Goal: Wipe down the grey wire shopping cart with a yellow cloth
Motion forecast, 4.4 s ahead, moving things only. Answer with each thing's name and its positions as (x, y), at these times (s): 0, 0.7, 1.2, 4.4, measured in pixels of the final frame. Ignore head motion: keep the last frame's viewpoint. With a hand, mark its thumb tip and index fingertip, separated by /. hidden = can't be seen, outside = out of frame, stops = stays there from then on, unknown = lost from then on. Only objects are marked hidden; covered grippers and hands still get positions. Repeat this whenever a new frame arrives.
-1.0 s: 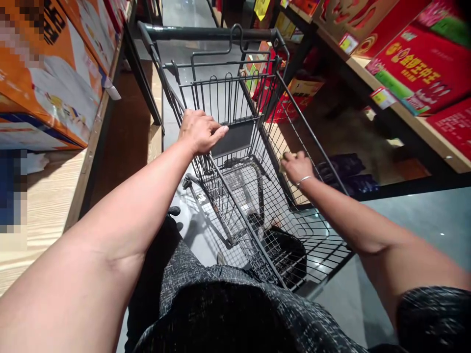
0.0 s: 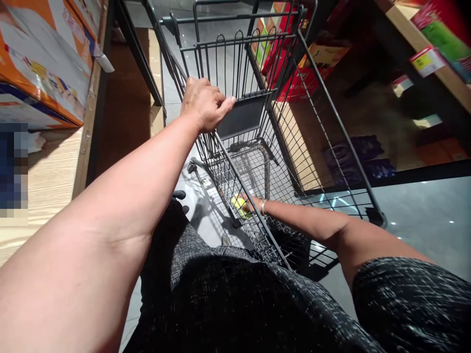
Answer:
grey wire shopping cart: (258, 142) (262, 142) (257, 141) (271, 129)
yellow cloth: (240, 206) (247, 197) (289, 184) (350, 205)
left hand: (240, 97)/(239, 106) (266, 149)/(263, 142) (261, 160)/(254, 164) (262, 166)/(253, 161)
right hand: (245, 209)/(238, 203) (248, 205)/(244, 190) (277, 193)/(277, 190) (336, 206)/(329, 202)

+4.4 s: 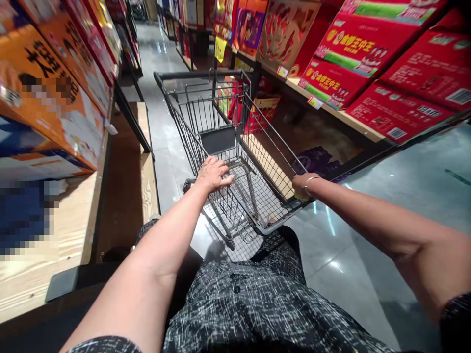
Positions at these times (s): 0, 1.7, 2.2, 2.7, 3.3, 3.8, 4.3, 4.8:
grey wire shopping cart: (232, 152) (250, 169) (251, 169) (252, 167) (253, 164) (252, 154) (254, 154) (246, 149)
yellow cloth: (300, 192) (247, 146) (250, 149) (229, 153) (184, 162) (257, 155) (195, 165) (225, 162)
left hand: (232, 177)/(227, 175) (203, 173)/(200, 146) (192, 172)/(191, 160) (192, 170)/(198, 161) (134, 164)/(191, 157) (133, 154)/(177, 143) (126, 158)/(169, 142) (190, 178)/(192, 148)
right hand: (293, 196)/(288, 194) (252, 153)/(247, 145) (255, 153)/(250, 146) unknown

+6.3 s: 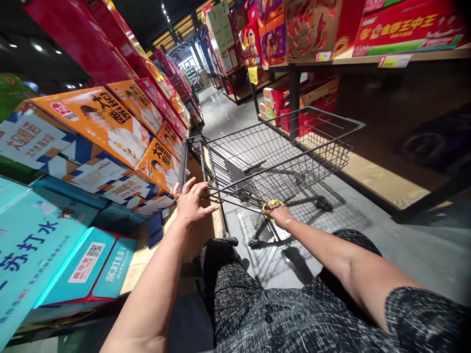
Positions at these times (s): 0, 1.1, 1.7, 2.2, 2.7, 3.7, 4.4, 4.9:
grey wire shopping cart: (269, 165) (263, 167) (261, 165) (260, 165) (260, 168) (256, 169) (256, 167) (257, 164)
yellow cloth: (272, 206) (298, 152) (256, 198) (249, 186) (262, 189) (301, 150) (295, 153) (279, 158)
left hand: (216, 204)/(209, 186) (231, 205)/(224, 188) (226, 205)/(218, 188) (226, 204)/(219, 187) (226, 204)/(221, 183) (227, 199)/(223, 185) (252, 193)/(246, 174) (253, 192)/(245, 174)
right hand: (268, 210)/(261, 212) (292, 168)/(285, 155) (259, 210)/(252, 210) (251, 195)/(241, 194) (264, 197)/(258, 200) (292, 158)/(289, 156) (286, 160)/(282, 159) (274, 166)/(269, 164)

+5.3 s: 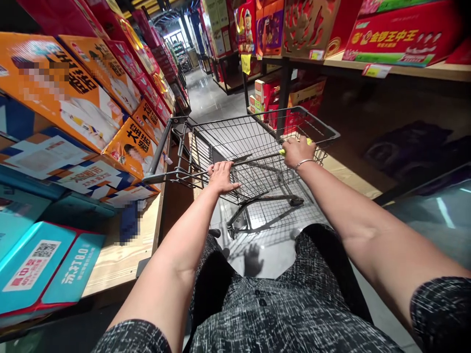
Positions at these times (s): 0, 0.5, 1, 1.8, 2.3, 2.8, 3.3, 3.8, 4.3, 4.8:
grey wire shopping cart: (247, 157) (248, 153) (252, 153) (259, 158) (255, 158) (249, 155) (252, 150) (250, 144) stops
yellow cloth: (294, 146) (262, 158) (270, 193) (272, 193) (301, 166) (324, 169) (289, 200) (297, 168) (280, 198) (274, 178)
left hand: (239, 184)/(234, 164) (245, 167)/(250, 164) (243, 174)/(247, 166) (245, 175)/(248, 164) (256, 185)/(262, 166) (250, 176)/(255, 165) (262, 177)/(272, 160) (252, 171)/(264, 159) (246, 170)/(255, 159) (259, 184)/(272, 174)
right hand: (283, 153)/(281, 150) (260, 173)/(252, 164) (269, 200)/(265, 203) (274, 199)/(266, 199) (298, 180)/(290, 169) (332, 180)/(320, 168) (288, 207)/(281, 208) (294, 184)/(284, 178) (283, 208)/(273, 205) (280, 192)/(269, 187)

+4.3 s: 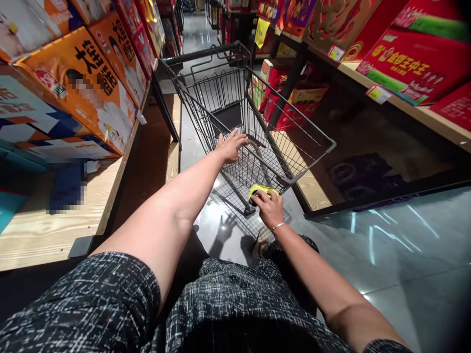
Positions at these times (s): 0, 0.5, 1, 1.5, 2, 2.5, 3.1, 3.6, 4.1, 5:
grey wire shopping cart: (247, 127) (248, 130) (253, 135) (254, 139) (245, 140) (242, 141) (244, 140) (245, 139) (242, 143) (237, 143)
yellow cloth: (260, 192) (263, 171) (250, 210) (241, 183) (236, 178) (229, 176) (245, 185) (233, 199) (233, 211) (229, 207)
left hand: (235, 156)/(248, 146) (245, 174)/(261, 167) (226, 170)/(242, 164) (222, 166)/(228, 161) (206, 152)/(217, 149) (207, 155)/(215, 152) (214, 163)/(221, 165) (212, 164)/(217, 162) (196, 165)/(202, 158) (209, 174)/(211, 175)
right hand: (260, 203)/(251, 197) (264, 187)/(255, 179) (246, 221)/(241, 223) (233, 198)/(222, 191) (237, 196)/(222, 185) (227, 186)/(221, 182) (233, 201)/(225, 198) (229, 210)/(226, 211) (233, 222)/(226, 223) (224, 227)/(220, 227)

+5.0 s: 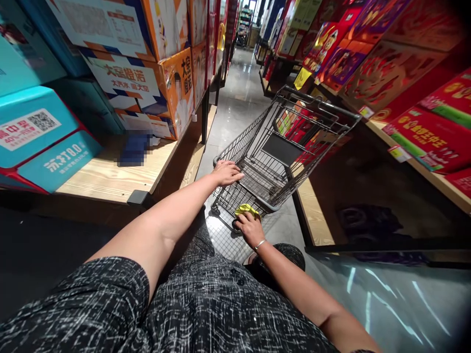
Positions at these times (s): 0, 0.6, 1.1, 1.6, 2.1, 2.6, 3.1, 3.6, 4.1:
yellow cloth: (247, 210) (253, 191) (243, 189) (245, 176) (223, 204) (242, 191) (234, 200) (251, 172) (275, 165)
left hand: (243, 175)/(241, 177) (241, 179)/(241, 183) (223, 168)/(227, 169) (226, 166)/(228, 169) (224, 162)/(225, 168) (215, 161)/(215, 154) (224, 164)/(224, 169) (220, 161)/(225, 170) (229, 186)/(225, 176)
right hand: (238, 226)/(234, 225) (251, 200)/(244, 194) (241, 201)/(236, 198) (246, 187)/(239, 179) (216, 217)/(211, 219) (234, 201)/(227, 198) (234, 206)/(227, 205) (250, 182)/(247, 167) (284, 173)/(275, 163)

